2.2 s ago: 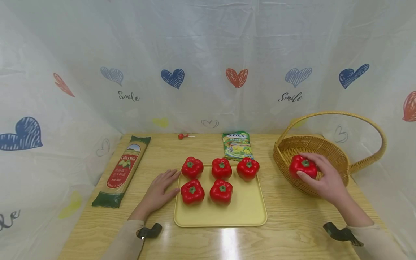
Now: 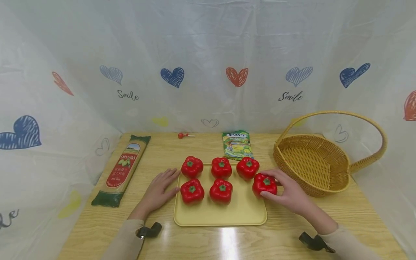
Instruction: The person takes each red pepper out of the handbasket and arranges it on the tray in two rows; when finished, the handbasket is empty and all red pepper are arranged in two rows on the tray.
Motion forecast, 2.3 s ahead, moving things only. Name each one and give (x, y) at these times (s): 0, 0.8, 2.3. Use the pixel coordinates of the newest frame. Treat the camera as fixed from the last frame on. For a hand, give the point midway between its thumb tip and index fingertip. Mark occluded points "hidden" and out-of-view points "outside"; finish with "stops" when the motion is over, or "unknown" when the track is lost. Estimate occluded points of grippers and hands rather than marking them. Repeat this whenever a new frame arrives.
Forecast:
red bell pepper: (265, 185) (251, 190) (250, 191)
right hand: (260, 185) (246, 189) (246, 192)

